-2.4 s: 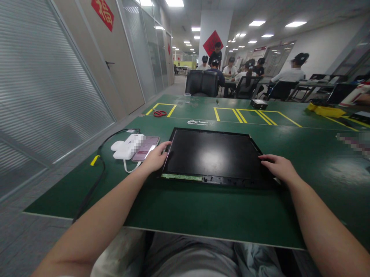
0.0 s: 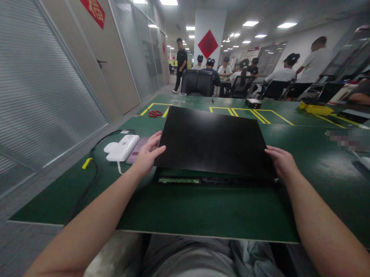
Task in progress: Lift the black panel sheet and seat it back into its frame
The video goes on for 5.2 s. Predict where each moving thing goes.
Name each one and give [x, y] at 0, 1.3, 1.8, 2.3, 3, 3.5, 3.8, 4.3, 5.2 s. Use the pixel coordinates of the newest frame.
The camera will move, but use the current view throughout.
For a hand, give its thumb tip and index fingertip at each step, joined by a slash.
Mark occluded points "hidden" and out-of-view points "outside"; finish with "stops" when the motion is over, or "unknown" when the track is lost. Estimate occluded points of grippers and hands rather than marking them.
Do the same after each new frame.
black panel sheet: [213, 142] hidden [289, 141] [285, 145] [283, 141] [260, 136] [231, 145] [211, 145] [204, 144]
left hand: [169, 147]/[168, 137] [163, 142]/[166, 143] [183, 180]/[188, 165] [181, 189]/[190, 170] [182, 187]/[189, 168] [173, 147]/[174, 146] [164, 144]/[169, 144] [167, 148]/[168, 143] [167, 147]/[167, 140]

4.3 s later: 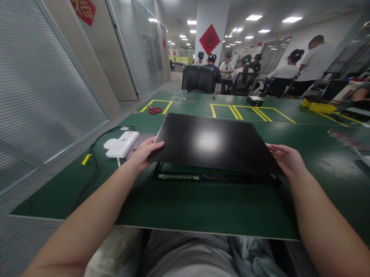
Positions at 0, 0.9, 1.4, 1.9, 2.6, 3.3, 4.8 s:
black panel sheet: [212, 142] [204, 141] [209, 147] [210, 149] [209, 150] [211, 150] [211, 152]
left hand: [167, 145]/[168, 139] [167, 144]/[167, 137] [173, 149]/[172, 144] [176, 152]/[174, 148] [175, 151]/[170, 142] [176, 151]/[173, 143] [171, 155]/[170, 150]
right hand: [269, 147]/[263, 143] [265, 146]/[260, 143] [267, 147]/[264, 147] [263, 150]/[260, 151] [260, 152]/[259, 154] [260, 153]/[259, 156] unknown

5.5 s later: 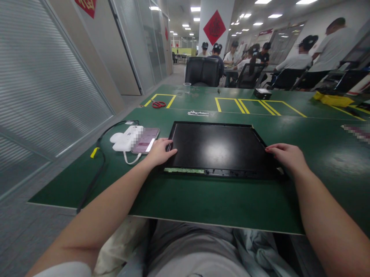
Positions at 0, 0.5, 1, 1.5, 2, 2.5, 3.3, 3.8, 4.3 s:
left hand: [176, 150]/[173, 143] [175, 150]/[173, 140] [169, 147]/[172, 139] [168, 148]/[170, 137] [168, 148]/[170, 138] [167, 147]/[173, 140] [169, 141]/[169, 132] [175, 141]/[172, 133] [175, 143]/[177, 138]

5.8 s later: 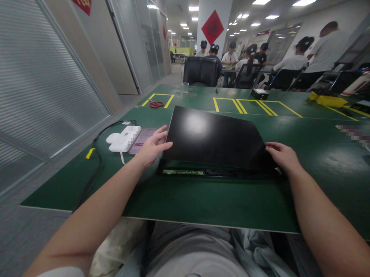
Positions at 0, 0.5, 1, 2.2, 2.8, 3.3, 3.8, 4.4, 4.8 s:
black panel sheet: [214, 138] [225, 131] [242, 131] [295, 138] [290, 137] [290, 136] [276, 130] [237, 139] [221, 140]
left hand: [176, 145]/[176, 134] [172, 141]/[173, 129] [169, 134]/[175, 132] [188, 181]/[184, 174] [188, 181]/[184, 173] [189, 181]/[184, 173] [188, 166]/[187, 165] [176, 140]/[176, 141] [167, 138]/[170, 132]
right hand: [266, 148]/[264, 146] [283, 138]/[277, 137] [299, 140]/[295, 136] [304, 148]/[313, 148] [296, 150]/[305, 151] [295, 149]/[304, 147] [300, 142]/[308, 138] [291, 143]/[293, 137] [274, 145]/[270, 140]

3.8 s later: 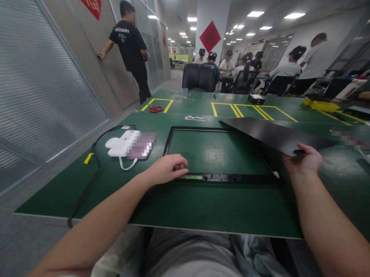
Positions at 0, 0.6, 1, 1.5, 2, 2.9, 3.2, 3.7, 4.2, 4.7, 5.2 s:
black panel sheet: [273, 135] [235, 144] [220, 145] [205, 140] [206, 140] [211, 147] [211, 147] [214, 148] [213, 149] [213, 149] [215, 151]
left hand: [187, 171]/[186, 169] [175, 145]/[176, 145] [167, 142]/[169, 137] [162, 139]/[165, 129] [167, 141]/[168, 131] [173, 147]/[173, 140] [174, 147]/[173, 140] [176, 151]/[174, 144] [176, 151]/[175, 141] [177, 152]/[175, 143] [176, 147]/[177, 143]
right hand: [297, 146]/[303, 143] [288, 147]/[289, 141] [271, 149]/[267, 145] [267, 147]/[267, 144] [264, 145]/[269, 146] [271, 141]/[269, 148] [270, 143]/[266, 148] [263, 147]/[260, 151] [259, 149]/[259, 153] [258, 153]/[259, 155] [263, 152]/[262, 155]

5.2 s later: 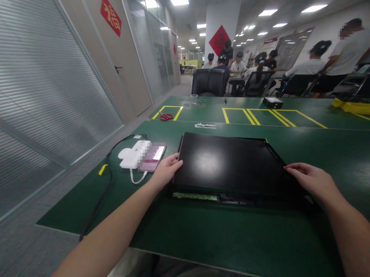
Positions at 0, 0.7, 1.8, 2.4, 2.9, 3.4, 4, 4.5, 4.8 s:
left hand: [187, 161]/[187, 155] [181, 166]/[183, 159] [181, 167]/[182, 160] [181, 166]/[183, 161] [182, 168]/[182, 162] [181, 169]/[183, 162] [178, 167]/[178, 161] [175, 168]/[178, 166] [177, 163]/[183, 163]

